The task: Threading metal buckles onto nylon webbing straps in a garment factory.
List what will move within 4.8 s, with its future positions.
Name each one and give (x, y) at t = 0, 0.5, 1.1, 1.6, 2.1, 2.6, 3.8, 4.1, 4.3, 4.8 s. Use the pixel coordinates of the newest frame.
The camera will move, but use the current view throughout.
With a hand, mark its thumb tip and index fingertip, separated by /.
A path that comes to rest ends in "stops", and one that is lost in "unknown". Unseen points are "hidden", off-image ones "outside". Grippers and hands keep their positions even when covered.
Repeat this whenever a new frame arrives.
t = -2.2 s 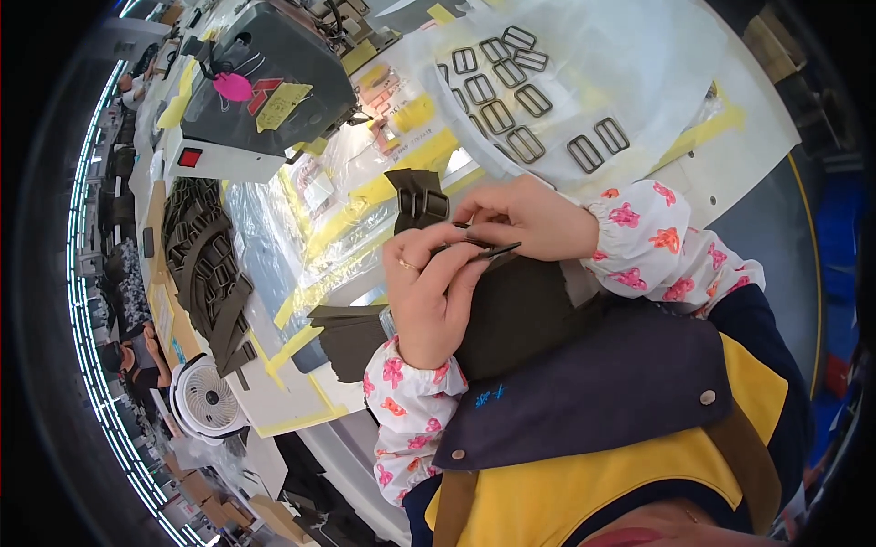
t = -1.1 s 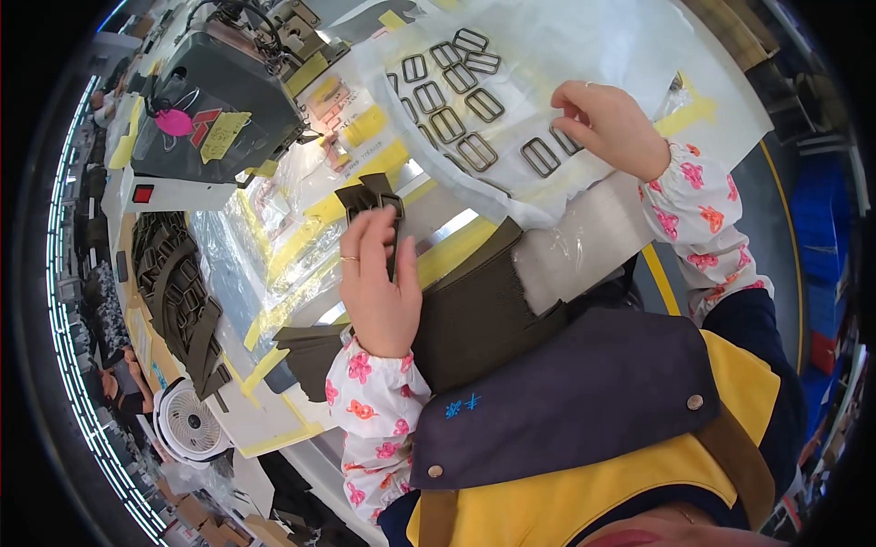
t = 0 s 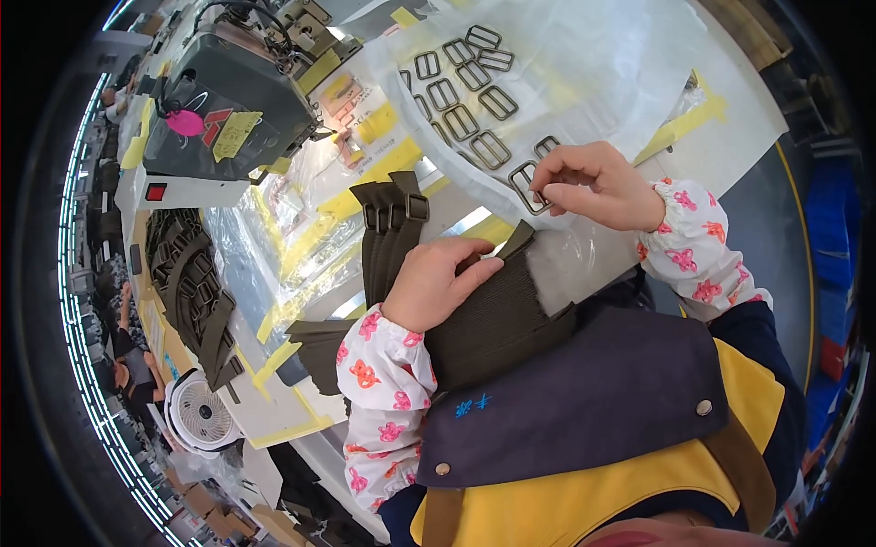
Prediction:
metal slide buckle: (531, 187) (516, 221) (458, 248) (429, 245) (432, 260) (415, 198) stops
metal slide buckle: (549, 149) (549, 149) (549, 149) (549, 149) (549, 149) (552, 156) (483, 213) (469, 238) (465, 255) (432, 257)
left hand: (492, 264)/(486, 250) (487, 254)/(494, 240) (433, 247)/(435, 221) (432, 268)/(426, 262) (425, 261)/(409, 248) (410, 221)/(398, 199) (429, 237)/(429, 230) (437, 248)/(433, 226) (458, 263)/(449, 242) (427, 268)/(419, 265)
right hand: (558, 198)/(540, 193) (532, 222)/(523, 211) (465, 234)/(456, 229) (446, 245)/(446, 238) (453, 260)/(453, 249) (551, 146)/(557, 123) (484, 198)/(479, 206) (463, 223)/(457, 231) (455, 234)/(449, 235) (446, 263)/(448, 255)

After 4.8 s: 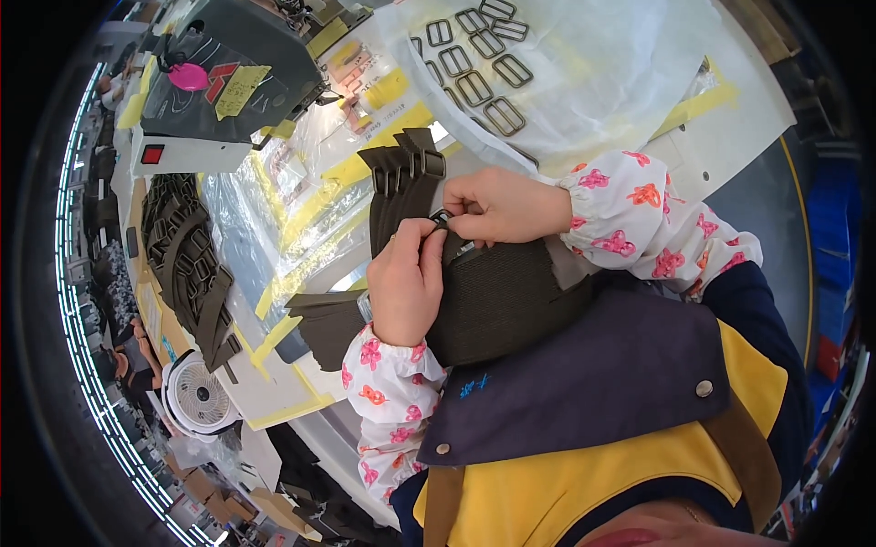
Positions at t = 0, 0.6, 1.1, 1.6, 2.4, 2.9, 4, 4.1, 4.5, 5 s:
metal slide buckle: (443, 223) (459, 211) (443, 171) (443, 171) (443, 171) (443, 171) (412, 179) (397, 164) stops
metal slide buckle: (512, 71) (512, 71) (508, 65) (505, 75) (453, 195) (438, 227) (428, 191) stops
metal slide buckle: (504, 116) (504, 116) (504, 116) (504, 116) (504, 116) (504, 116) (497, 116) (501, 115) (519, 112) (464, 170)
left hand: (437, 234)/(430, 231) (462, 221)/(450, 217) (502, 249)/(493, 227) (448, 202)/(444, 190) (448, 219)/(445, 202) (435, 245)/(427, 249) (414, 208)/(391, 176) (489, 240)/(477, 215) (484, 238)/(482, 235) (491, 239)/(479, 226)
right hand: (457, 229)/(459, 222) (485, 173)/(484, 164) (498, 80)/(505, 59) (527, 67)/(520, 56) (467, 201)/(451, 185) (453, 233)/(460, 223) (500, 123)/(497, 104) (507, 110)/(506, 97) (514, 99)/(523, 106) (498, 136)/(494, 135)

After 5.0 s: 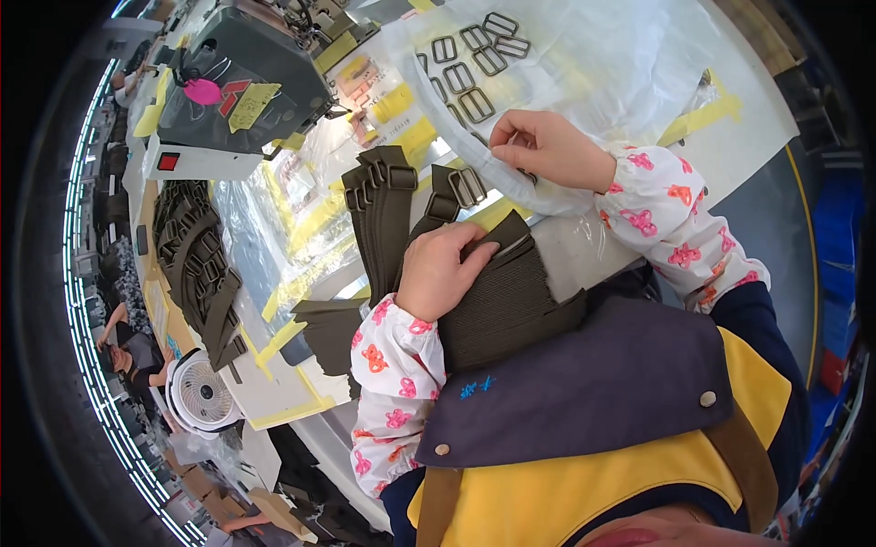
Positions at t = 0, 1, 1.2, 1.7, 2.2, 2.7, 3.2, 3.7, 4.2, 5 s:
metal slide buckle: (467, 186) (479, 205) (482, 197) (508, 204) (519, 180) (489, 244) (458, 247) (433, 246) (460, 239) hidden
left hand: (492, 253)/(480, 240) (491, 213)/(462, 195) (478, 214)/(473, 202) (496, 250)/(485, 225) (468, 231)/(467, 227) (450, 242)/(458, 234) (454, 261)/(451, 249) (429, 256)/(414, 259) (461, 247)/(447, 219) (480, 190)/(499, 158)
right hand: (500, 152)/(496, 152) (493, 199)/(491, 186) (498, 182)/(505, 178) (516, 194)/(505, 190) (517, 182)/(517, 184) (488, 227)/(488, 229) (453, 233)/(451, 229) (441, 245)/(447, 240) (485, 214)/(480, 208) (635, 0)/outside

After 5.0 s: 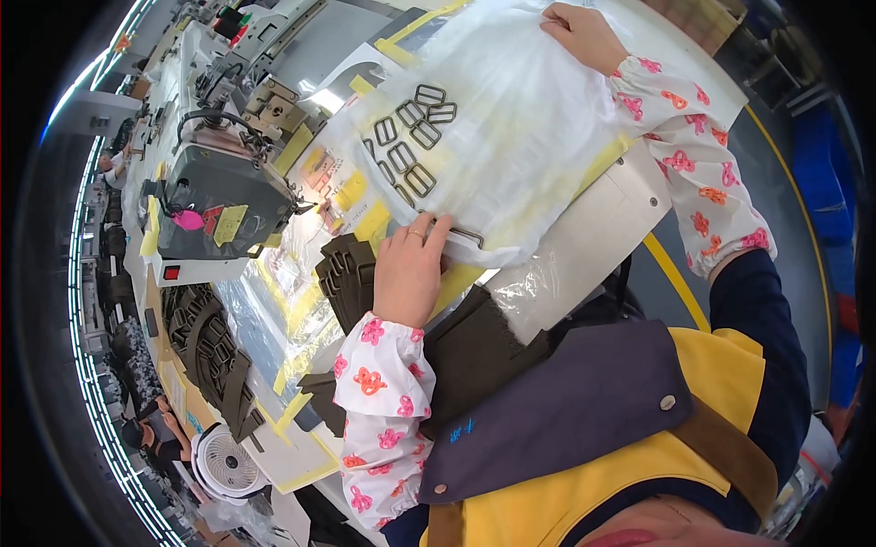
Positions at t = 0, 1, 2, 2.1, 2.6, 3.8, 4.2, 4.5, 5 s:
metal slide buckle: hidden hidden (474, 127) (472, 126) (463, 131) (413, 309) (408, 325) (409, 325) (425, 328)
white translucent wrapping sheet: (500, 130) (555, 89) stops
left hand: (436, 256)/(447, 223) (438, 289)/(433, 271) (433, 297)/(434, 286) (427, 295)/(428, 285) (435, 299)/(436, 291) (413, 331)/(405, 325) (401, 332)/(396, 333) (406, 333)/(400, 334) (422, 325)/(411, 311)
right hand: (545, 25)/(548, 16) (459, 116)/(463, 108) (481, 135)/(493, 123) (481, 137)/(493, 124) (463, 153)/(477, 138) (413, 307)/(418, 298) (422, 327)/(424, 317) (422, 325)/(426, 320) (435, 317)/(433, 311)

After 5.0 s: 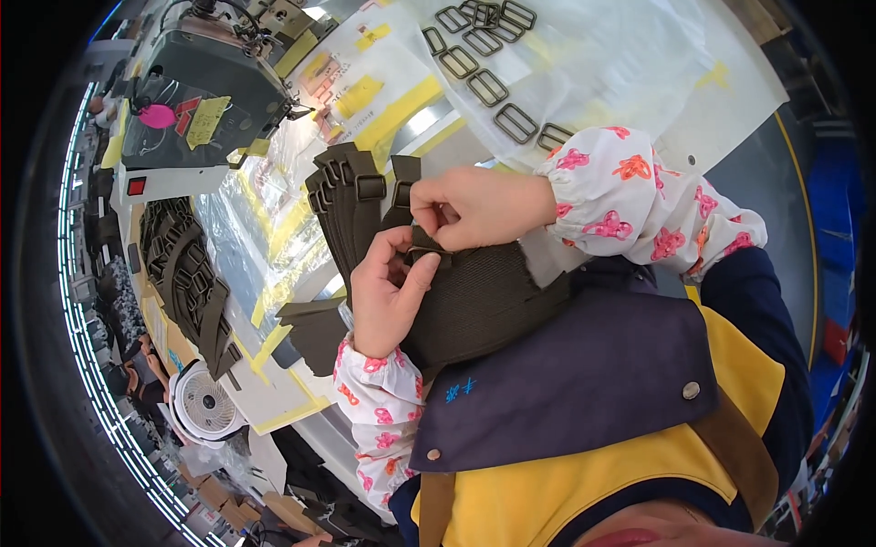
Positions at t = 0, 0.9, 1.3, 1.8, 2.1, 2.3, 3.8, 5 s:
metal slide buckle: (428, 256) (421, 206) (421, 206) (421, 206) (421, 206) (421, 206) (359, 199) (364, 188)
metal slide buckle: (516, 123) (507, 121) (473, 170) (457, 214) (412, 217) (405, 235) hidden (403, 202)
metal slide buckle: (554, 137) (554, 137) (554, 137) (554, 137) (554, 137) (554, 137) (556, 139) (463, 193)
left hand: (425, 251)/(413, 234) (468, 251)/(462, 236) (457, 252)/(455, 238) (376, 221)/(377, 214) (389, 237)/(389, 223) (388, 244)/(376, 215) (360, 212)/(339, 198) (395, 233)/(400, 225)
right hand: (443, 243)/(440, 236) (512, 130)/(509, 109) (480, 164)/(476, 153) (461, 204)/(461, 202) (415, 202)/(416, 207) (409, 222)/(410, 224) (565, 138)/(561, 115) (479, 188)/(456, 173)

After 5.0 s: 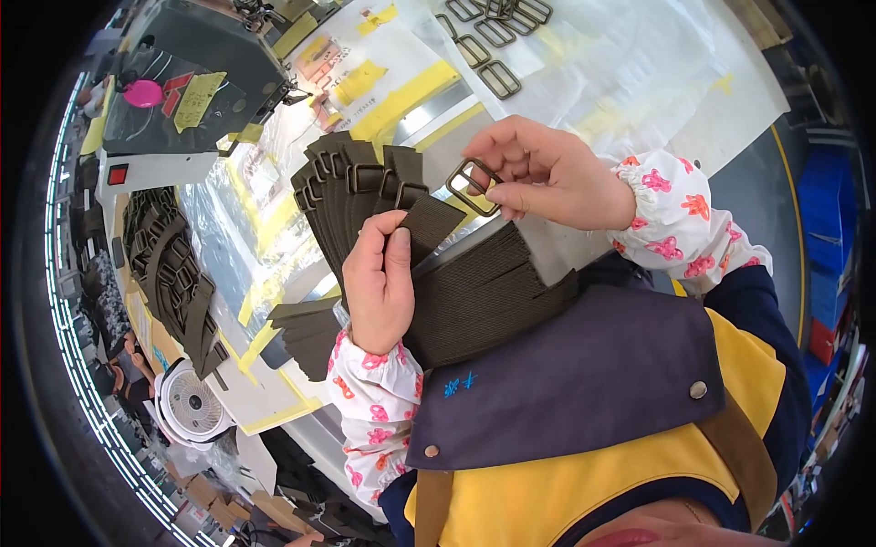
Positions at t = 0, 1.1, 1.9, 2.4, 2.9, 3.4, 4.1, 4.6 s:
bundle of olive webbing straps: (435, 301) (433, 310) (438, 304) (438, 304) (438, 304) (438, 304) (425, 314) (399, 290)
metal slide buckle: (475, 187) (399, 242) (436, 224) (436, 224) (436, 224) (436, 224) (436, 224) (284, 180)
left hand: (399, 228)/(404, 219) (400, 270)/(392, 269) (362, 243)/(352, 206) unknown
right hand: (494, 183)/(470, 166) (418, 243)/(421, 230) (461, 168)/(446, 147) (471, 177)/(471, 173) (476, 176)/(475, 172) (477, 177)/(477, 173) (515, 316)/(461, 260) (502, 296)/(442, 245)

